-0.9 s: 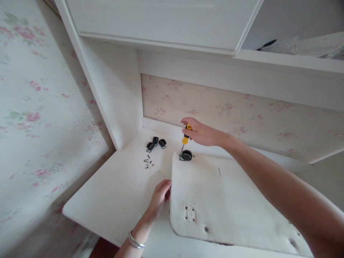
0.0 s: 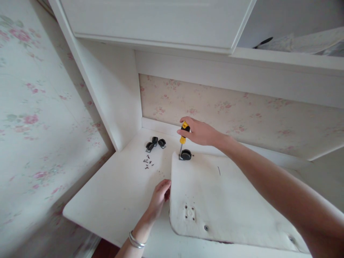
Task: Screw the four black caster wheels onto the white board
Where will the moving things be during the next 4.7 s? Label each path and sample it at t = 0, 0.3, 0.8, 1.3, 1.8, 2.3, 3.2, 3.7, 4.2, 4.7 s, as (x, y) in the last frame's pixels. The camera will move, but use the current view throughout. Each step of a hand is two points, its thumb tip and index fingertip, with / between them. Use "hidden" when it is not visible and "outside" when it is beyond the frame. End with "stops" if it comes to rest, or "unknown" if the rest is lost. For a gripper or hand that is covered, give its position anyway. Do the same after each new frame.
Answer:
yellow and black screwdriver: (183, 139) (184, 139) (185, 140) (183, 140) (183, 141) (187, 130) (200, 140) (211, 143) (243, 198) (233, 203)
left hand: (172, 182)/(172, 192) (172, 182)/(171, 192) (172, 182)/(173, 191) (172, 182)/(174, 191) (172, 182)/(173, 191) (172, 182)/(174, 191) (172, 184)/(176, 192) (166, 181)/(167, 187) (143, 171)/(145, 171) (147, 169)/(150, 170)
right hand: (180, 130)/(182, 124) (180, 130)/(183, 125) (181, 131)/(182, 128) (177, 131)/(183, 127) (176, 131)/(184, 127) (191, 120)/(196, 120) (203, 129)/(206, 130) (220, 135)/(222, 135) (264, 195)/(260, 204) (256, 202)/(248, 203)

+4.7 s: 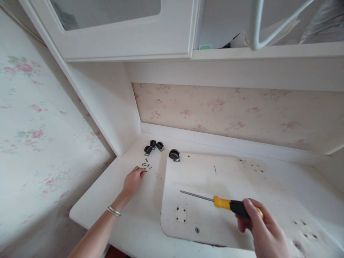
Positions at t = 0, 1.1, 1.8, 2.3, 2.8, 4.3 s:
yellow and black screwdriver: (224, 204) (192, 209) (184, 211) (180, 210) (194, 204) (188, 139)
small dark screw: (146, 171) (158, 172) (156, 171) (154, 171) (157, 169) (179, 158)
left hand: (143, 172)/(146, 173) (154, 173)/(155, 171) (155, 173)/(156, 174) (154, 173)/(155, 174) (161, 176)/(164, 174) (170, 191)/(167, 191)
right hand: (246, 201)/(240, 203) (208, 222)/(194, 216) (193, 231)/(187, 214) (195, 231)/(190, 216) (213, 221)/(217, 207) (189, 130)/(191, 124)

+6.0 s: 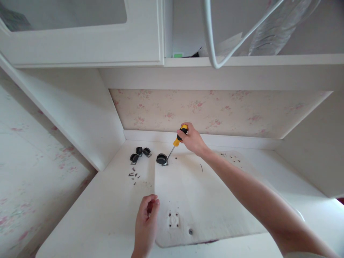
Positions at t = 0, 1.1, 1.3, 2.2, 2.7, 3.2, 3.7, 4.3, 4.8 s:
yellow and black screwdriver: (177, 141) (171, 144) (169, 144) (169, 144) (170, 143) (169, 145) (171, 145) (170, 143) (174, 143)
right hand: (178, 131)/(180, 126) (170, 134)/(171, 128) (167, 135)/(166, 128) (166, 129)/(166, 128) (169, 134)/(165, 129) (165, 133)/(166, 129) (167, 135)/(167, 131) (165, 132)/(168, 127) (171, 129)/(177, 131)

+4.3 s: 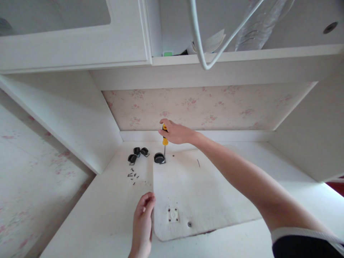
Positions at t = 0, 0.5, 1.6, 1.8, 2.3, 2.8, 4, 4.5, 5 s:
yellow and black screwdriver: (165, 141) (169, 140) (173, 140) (173, 140) (169, 140) (165, 143) (169, 140) stops
right hand: (160, 130)/(162, 126) (166, 127)/(172, 128) (175, 133)/(172, 131) (170, 129)/(172, 129) (169, 132)/(168, 131) (166, 137)/(160, 133) (170, 136)/(167, 132) (165, 133)/(166, 131) (169, 136)/(164, 131)

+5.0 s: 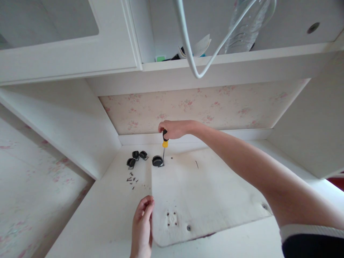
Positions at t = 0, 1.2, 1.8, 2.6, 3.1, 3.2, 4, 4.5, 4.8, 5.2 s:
right hand: (165, 139)/(161, 134) (149, 134)/(153, 132) (152, 139)/(156, 136) (156, 138)/(160, 133) (159, 143)/(159, 135) (160, 143)/(161, 136) (159, 141)/(159, 133) (157, 139)/(158, 133) (152, 138)/(162, 134) (158, 139)/(162, 132)

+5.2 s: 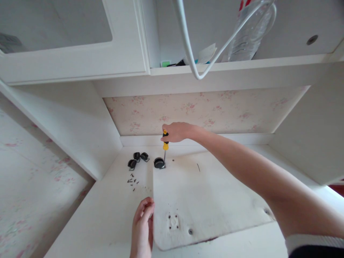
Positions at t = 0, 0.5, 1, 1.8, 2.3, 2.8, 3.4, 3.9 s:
right hand: (162, 141)/(165, 134) (166, 143)/(164, 137) (165, 141)/(164, 137) (172, 140)/(159, 140) (164, 140)/(160, 136) (159, 138)/(164, 133) (162, 142)/(162, 136) (160, 141)/(165, 135)

